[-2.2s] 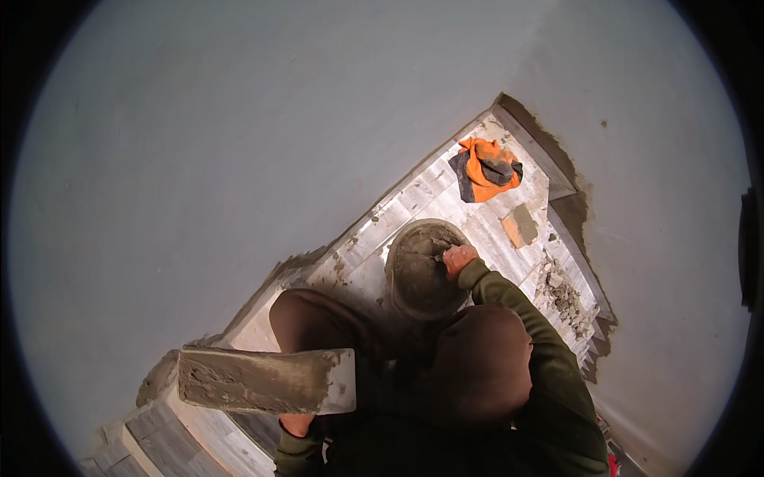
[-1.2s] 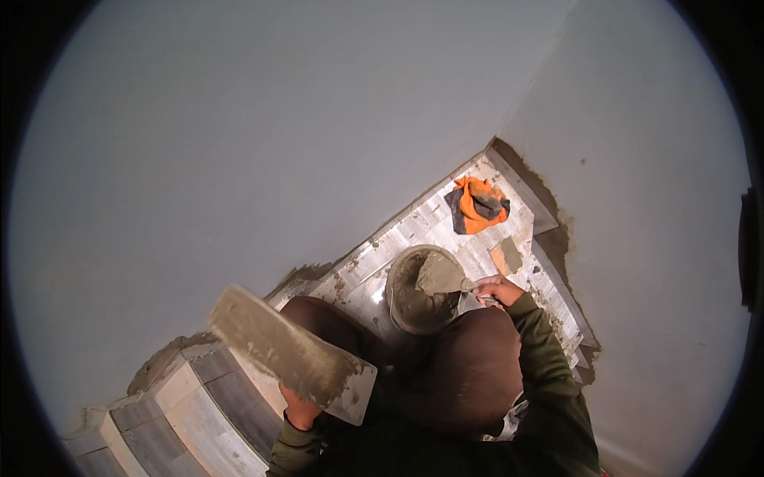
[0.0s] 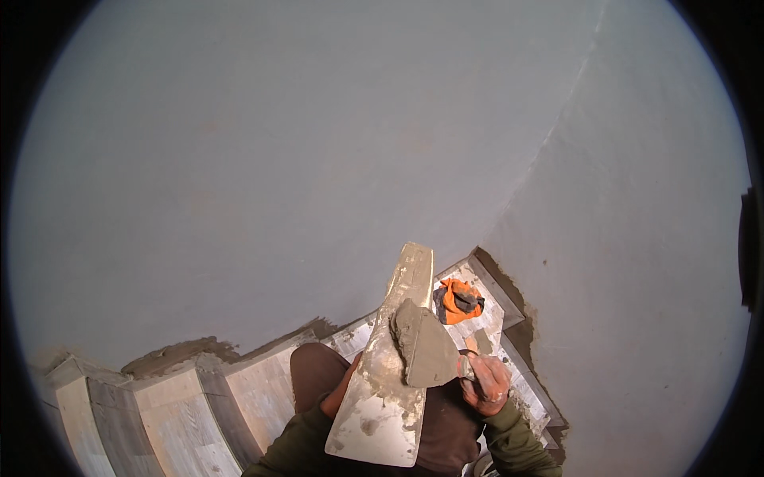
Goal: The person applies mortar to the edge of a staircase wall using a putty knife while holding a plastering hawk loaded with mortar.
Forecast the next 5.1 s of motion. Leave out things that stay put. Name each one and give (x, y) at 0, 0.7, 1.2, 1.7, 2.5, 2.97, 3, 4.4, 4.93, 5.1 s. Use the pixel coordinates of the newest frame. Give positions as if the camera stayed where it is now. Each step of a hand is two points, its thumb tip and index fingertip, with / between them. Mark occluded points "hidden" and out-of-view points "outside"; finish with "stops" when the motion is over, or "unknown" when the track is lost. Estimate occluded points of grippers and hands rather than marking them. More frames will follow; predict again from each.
large rectangular plastering trowel (hawk): (390, 355) (387, 356) hidden hidden hidden (386, 379) (386, 379) (375, 384) (385, 368) (389, 365)
putty knife with red and black handle: (450, 361) (457, 335) (469, 329) (422, 347) (426, 362) (449, 369) (449, 367) (460, 347) (483, 335) (477, 342)
right hand: (466, 374)/(472, 355) (474, 349)/(479, 324) (474, 337)/(476, 332) (426, 350)/(432, 354) (424, 362)/(433, 361) (456, 356)/(456, 361) (456, 354)/(456, 359) (474, 353)/(467, 358) (495, 356)/(480, 348) (473, 365)/(472, 352)

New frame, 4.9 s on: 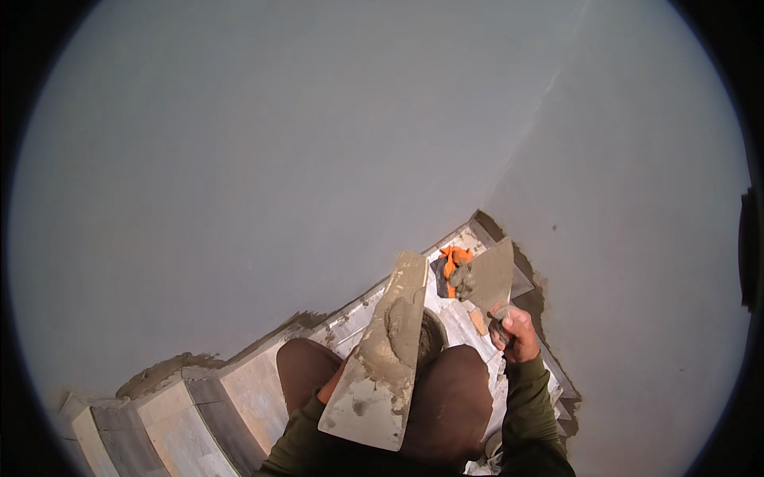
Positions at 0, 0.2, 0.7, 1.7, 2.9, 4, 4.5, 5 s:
large rectangular plastering trowel (hawk): (387, 349) (391, 345) (378, 326) (368, 320) (120, 431) (108, 410) (113, 415) (127, 415)
putty knife with red and black handle: (493, 299) (488, 306) (470, 319) (493, 282) (266, 363) (184, 373) (171, 371) (164, 362)
left hand: (372, 364)/(382, 350) (369, 361)/(380, 347) (368, 351)/(374, 337) (369, 328)/(368, 311) (132, 428)/(121, 408) (119, 406)/(110, 385) (135, 419)/(120, 394) (137, 420)/(129, 396)
right hand: (509, 320)/(491, 315) (488, 332)/(483, 319) (486, 333)/(491, 309) (513, 297)/(517, 269) (327, 374)/(323, 345) (226, 391)/(232, 361) (207, 388)/(209, 355) (203, 378)/(211, 373)

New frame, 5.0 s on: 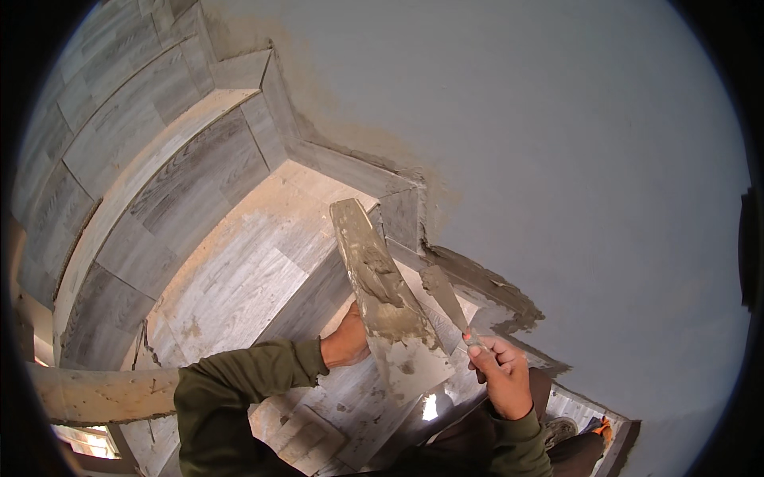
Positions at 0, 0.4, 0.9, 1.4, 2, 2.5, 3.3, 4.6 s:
putty knife with red and black handle: (457, 317) (462, 306) (448, 287) (459, 284) (446, 286) (490, 321) (471, 322) (441, 311)
right hand: (472, 350)/(470, 347) (478, 325)/(474, 338) (462, 298)/(462, 317) (473, 296)/(473, 312) (458, 301)/(455, 315) (498, 341)/(496, 355) (481, 350)/(494, 336) (449, 339)/(455, 328)

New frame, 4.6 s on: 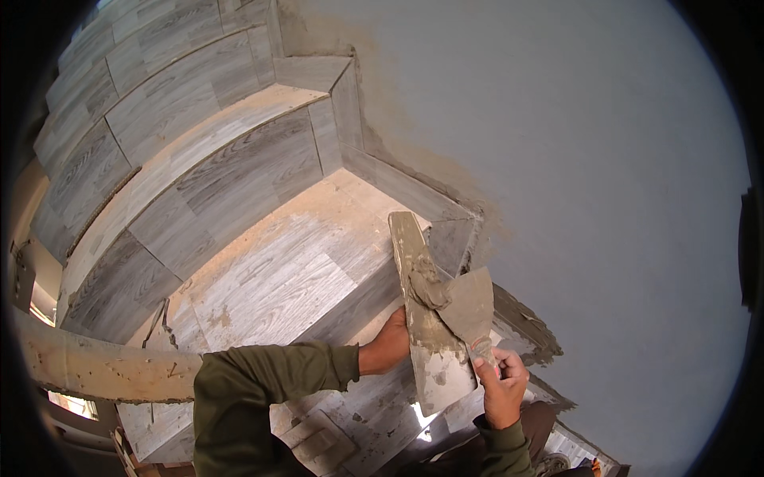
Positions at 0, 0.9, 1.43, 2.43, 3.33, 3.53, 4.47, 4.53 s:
putty knife with red and black handle: (474, 334) (472, 335) (493, 329) (480, 324) (482, 318) (484, 323) (482, 304) (486, 307)
left hand: (435, 324)/(441, 306) (433, 322)/(442, 309) (437, 316)/(446, 311) (425, 327)/(435, 317) (422, 326)/(433, 316) stops
right hand: (478, 361)/(484, 352) (481, 362)/(483, 355) (501, 360)/(498, 355) (490, 347)/(487, 353) (494, 331)/(487, 336) (497, 337)/(489, 342) (491, 319)/(489, 332) (494, 322)/(491, 333)

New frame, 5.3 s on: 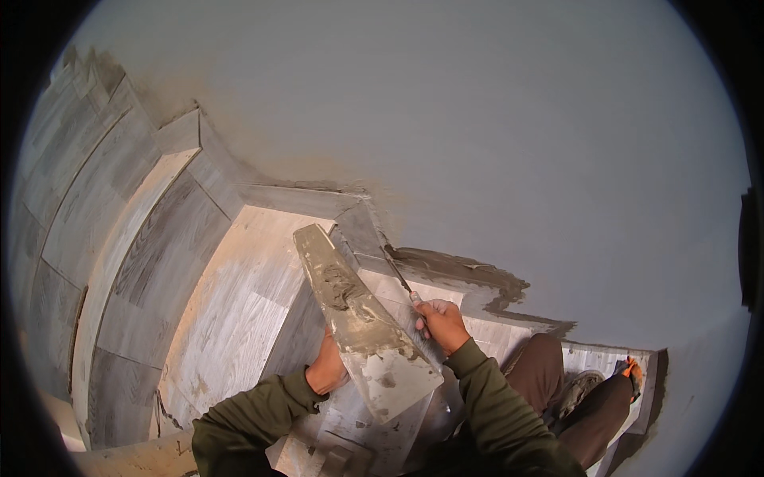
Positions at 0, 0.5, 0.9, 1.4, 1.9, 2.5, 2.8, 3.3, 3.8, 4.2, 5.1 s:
large rectangular plastering trowel (hawk): (357, 320) (350, 324) (355, 321) (363, 317) (371, 327) (369, 321) (374, 319) (377, 315) (374, 316) (371, 321) (363, 324)
putty knife with red and black handle: (406, 287) (434, 294) (470, 316) (455, 301) (431, 313) (447, 305) (428, 292) (426, 277) (439, 286) (415, 277) (413, 292)
left hand: (354, 320)/(370, 313) (342, 320)/(364, 316) (361, 325)/(368, 316) (372, 328)/(377, 315) (372, 329)/(383, 318) (366, 321)/(378, 311) (371, 318)/(381, 307) (374, 315)/(383, 303) (374, 319)/(381, 307) (369, 320)/(380, 309) (347, 316)/(376, 316)
right hand: (417, 304)/(417, 317) (445, 310)/(441, 322) (481, 341)/(483, 340) (467, 332)/(480, 311) (450, 340)/(461, 321) (465, 331)/(461, 328) (447, 307)/(448, 319) (442, 283)/(442, 296) (458, 296)/(461, 311) (430, 290)/(440, 305) (432, 303)/(444, 320)

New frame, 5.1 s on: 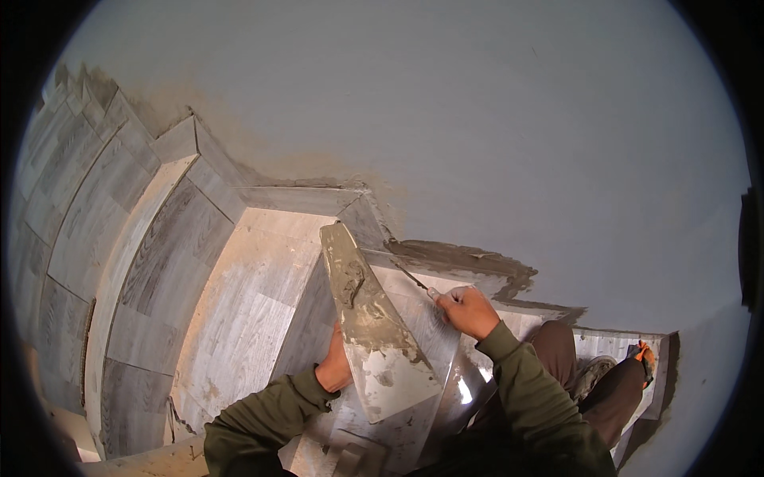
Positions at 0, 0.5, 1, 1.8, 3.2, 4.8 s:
large rectangular plastering trowel (hawk): (370, 320) (364, 322) (361, 323) (358, 326) (381, 317) (384, 308)
putty knife with red and black handle: (420, 285) (436, 272) (415, 278) (501, 294) (426, 294) (423, 257)
left hand: (354, 313)/(383, 311) (348, 314)/(379, 311) (348, 315)/(375, 315) (341, 315)/(372, 314) (385, 319)/(394, 308) (378, 303)/(389, 294)
right hand: (440, 296)/(452, 312) (447, 277)/(459, 297) (423, 291)/(434, 305) (514, 312)/(515, 332) (449, 317)/(454, 296) (437, 258)/(460, 255)

